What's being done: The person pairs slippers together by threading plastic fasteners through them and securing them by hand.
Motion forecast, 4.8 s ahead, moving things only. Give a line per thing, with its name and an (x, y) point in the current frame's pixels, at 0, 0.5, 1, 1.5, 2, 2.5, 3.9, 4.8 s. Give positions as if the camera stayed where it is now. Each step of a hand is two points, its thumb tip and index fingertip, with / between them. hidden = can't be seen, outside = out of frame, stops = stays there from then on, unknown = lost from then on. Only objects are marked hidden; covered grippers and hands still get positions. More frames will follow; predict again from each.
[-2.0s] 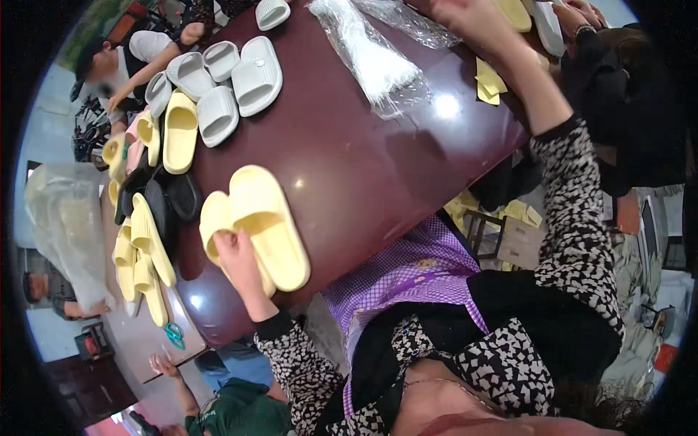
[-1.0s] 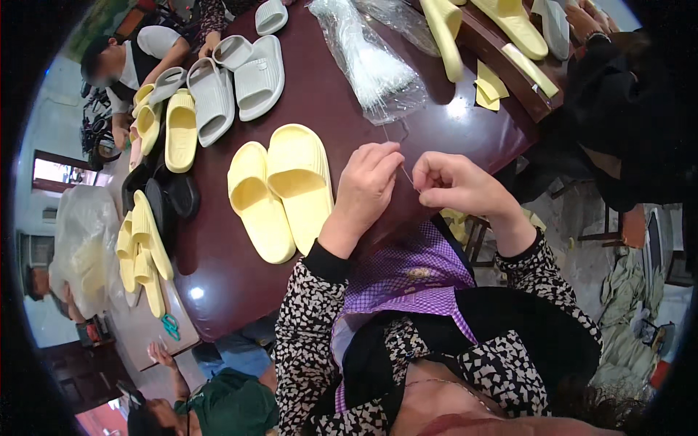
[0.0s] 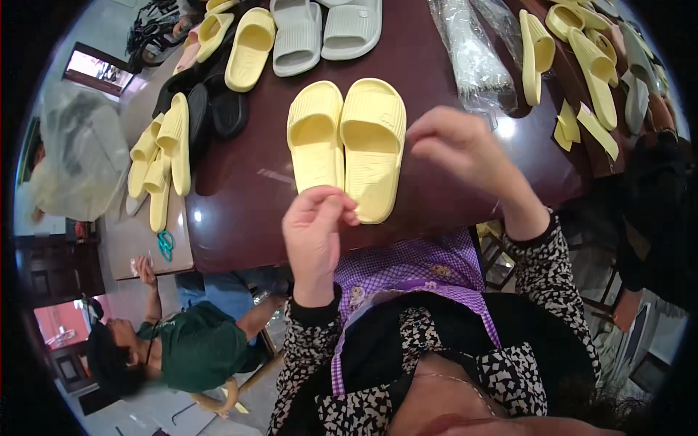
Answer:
yellow slipper: (316, 140) (316, 140) (316, 140) (316, 140) (316, 140) (316, 140) (322, 134) (337, 165)
yellow slipper: (372, 148) (372, 148) (372, 148) (372, 148) (372, 148) (372, 148) (372, 148) (395, 165)
thin clear plastic fastener: (376, 180) (398, 176) (362, 218) (356, 157) (350, 145) (344, 134) (327, 77) (342, 68)
left hand: (328, 196)/(333, 191) (376, 208)/(383, 203) (345, 244)/(345, 236) (340, 197)/(339, 195) (317, 165)/(314, 169) (305, 184)/(304, 188) (345, 134)/(346, 133) (326, 101)/(329, 88)
right hand: (422, 148)/(416, 136) (421, 123)/(417, 130) (405, 148)/(401, 146) (390, 150)/(395, 138) (431, 109)/(431, 105) (404, 79)/(403, 74) (352, 71)/(341, 67) (357, 97)/(347, 93)

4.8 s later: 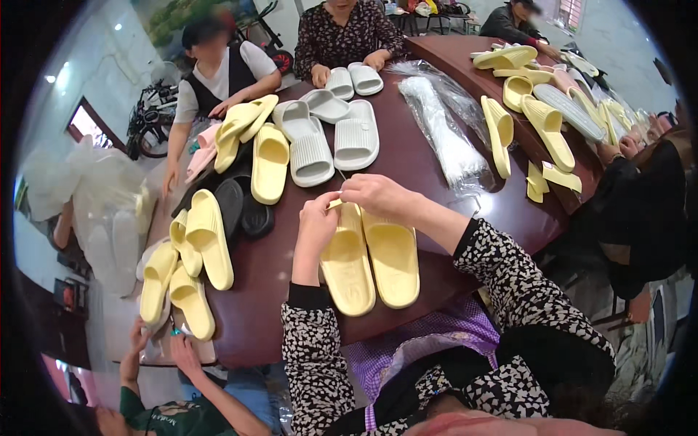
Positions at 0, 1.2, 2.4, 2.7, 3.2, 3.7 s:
yellow slipper: (392, 249) (401, 255) stops
thin clear plastic fastener: (341, 179) (340, 190) (347, 199) stops
right hand: (356, 201)/(348, 198) (365, 199)/(355, 177) (359, 203)/(358, 199) stops

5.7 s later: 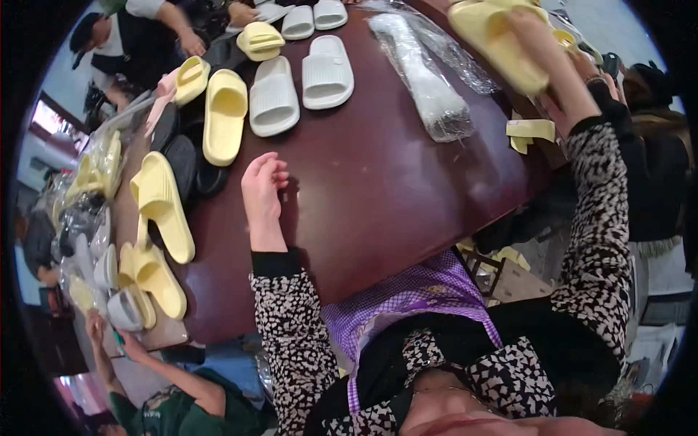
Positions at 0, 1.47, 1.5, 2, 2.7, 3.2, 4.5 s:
yellow slipper: (513, 49) (531, 50) stops
thin clear plastic fastener: hidden (462, 180) (461, 179) (456, 168) (441, 179) (426, 203) (328, 123)
left hand: (273, 156)/(276, 151) (381, 162)/(383, 155) (406, 167)/(410, 159) (443, 176)/(447, 172) (429, 208)/(431, 206) (393, 274)/(392, 271) (251, 240)/(248, 230)
right hand: (513, 32)/(507, 26) (476, 191)/(474, 184) (472, 190)/(471, 182) (473, 150)/(466, 137) (421, 108)/(413, 99) (423, 100)/(417, 90) (362, 157)/(351, 161)

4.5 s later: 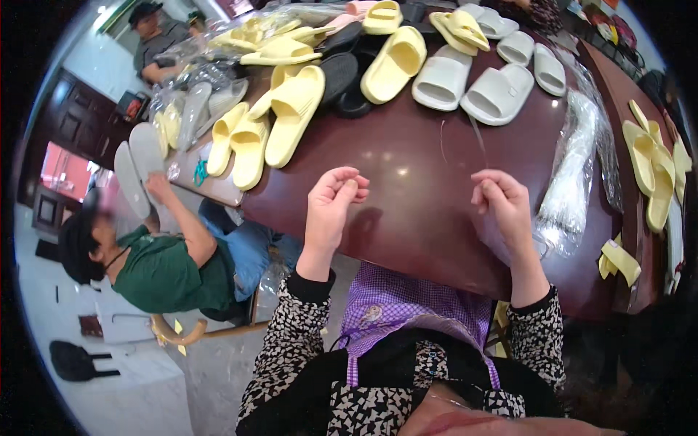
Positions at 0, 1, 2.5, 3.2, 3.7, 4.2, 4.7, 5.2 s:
light gray slipper: (442, 78) (445, 81) (444, 166) (406, 170) stops
light gray slipper: (498, 94) (498, 94) (432, 222) (463, 180) stops
thin clear plastic fastener: (476, 136) (521, 150) (572, 158) hidden hidden (605, 190) (454, 259) (447, 244)
left hand: (355, 179)/(358, 170) (468, 75)/(460, 63) (415, 187)/(426, 184) (414, 182)/(425, 177) (340, 226)/(346, 220) (460, 221)/(469, 199) (434, 258)/(438, 252) (425, 256)/(428, 251)
right hand: (484, 182)/(473, 179) (527, 157)/(519, 153) (578, 163)/(572, 156) (579, 174)/(574, 160) (580, 167)/(574, 155) (546, 228)/(532, 219) (488, 238)/(476, 238) (484, 219)/(472, 221)

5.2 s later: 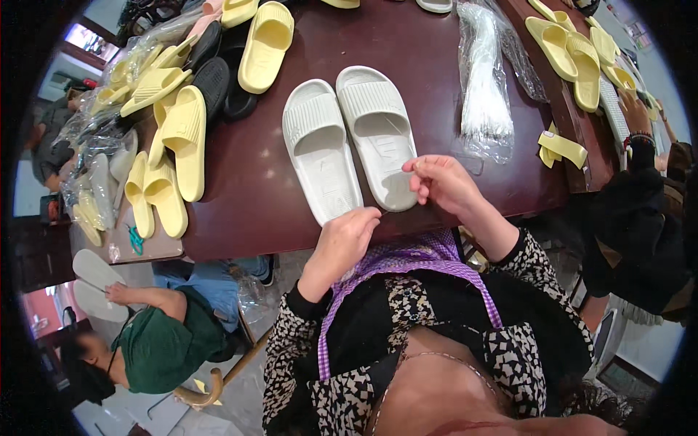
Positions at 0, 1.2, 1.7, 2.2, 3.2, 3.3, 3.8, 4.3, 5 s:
light gray slipper: (322, 150) (322, 150) (323, 152) (327, 153) (328, 160) (334, 183) (347, 186) stops
light gray slipper: (377, 136) (377, 136) (377, 136) (377, 136) (390, 145) (395, 160) (399, 169) stops
thin clear plastic fastener: (390, 202) (359, 76) (341, 65) (308, 86) (309, 71) (305, 84) (322, 91) (327, 117) (327, 117)
left hand: (375, 223)/(375, 216) (349, 148)/(345, 148) (346, 142)/(341, 141) (344, 138)/(341, 134) (325, 119)/(320, 104) (316, 109)/(313, 97) (316, 114)/(318, 112) stops
right hand: (417, 163)/(406, 169) (373, 72)/(373, 71) (359, 74)/(362, 72) (319, 86)/(317, 86) (323, 76)/(316, 77) (321, 88)/(314, 88) (335, 100)/(329, 100) (336, 115)/(337, 117) (338, 119)/(340, 118)

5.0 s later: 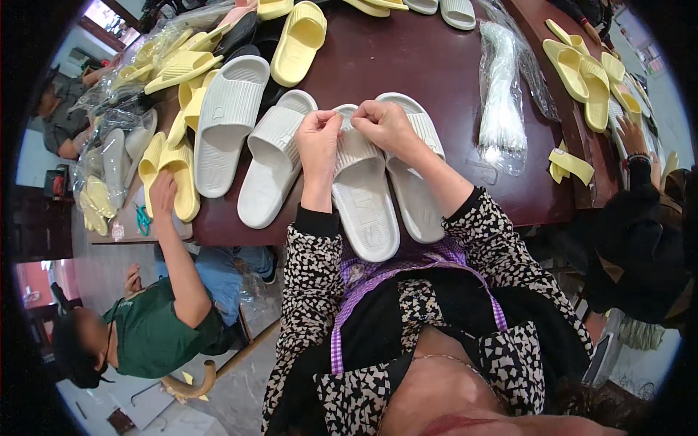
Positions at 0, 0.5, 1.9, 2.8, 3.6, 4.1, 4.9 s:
light gray slipper: (362, 185) (363, 185) (355, 183) (348, 178) (476, 43) hidden hidden
light gray slipper: (414, 171) (414, 171) (414, 166) (401, 163) (525, 72) hidden hidden
light gray slipper: (229, 125) (229, 125) (229, 125) (229, 125) (259, 110) (308, 114) (304, 127)
light gray slipper: (275, 158) (275, 158) (275, 158) (277, 149) (277, 148) (338, 137) (357, 129)
left hand: (339, 113)/(338, 115) (340, 115)/(339, 115) (335, 128)/(335, 125) (250, 153)/(235, 140) (247, 139)/(244, 132) (303, 126)/(298, 119) (358, 143)/(356, 132)
right hand: (356, 120)/(358, 120) (357, 119)/(358, 119) (351, 124)/(353, 126) (385, 176)/(395, 170) (501, 65)/(506, 61) (532, 91)/(536, 87) (473, 158)/(475, 152)

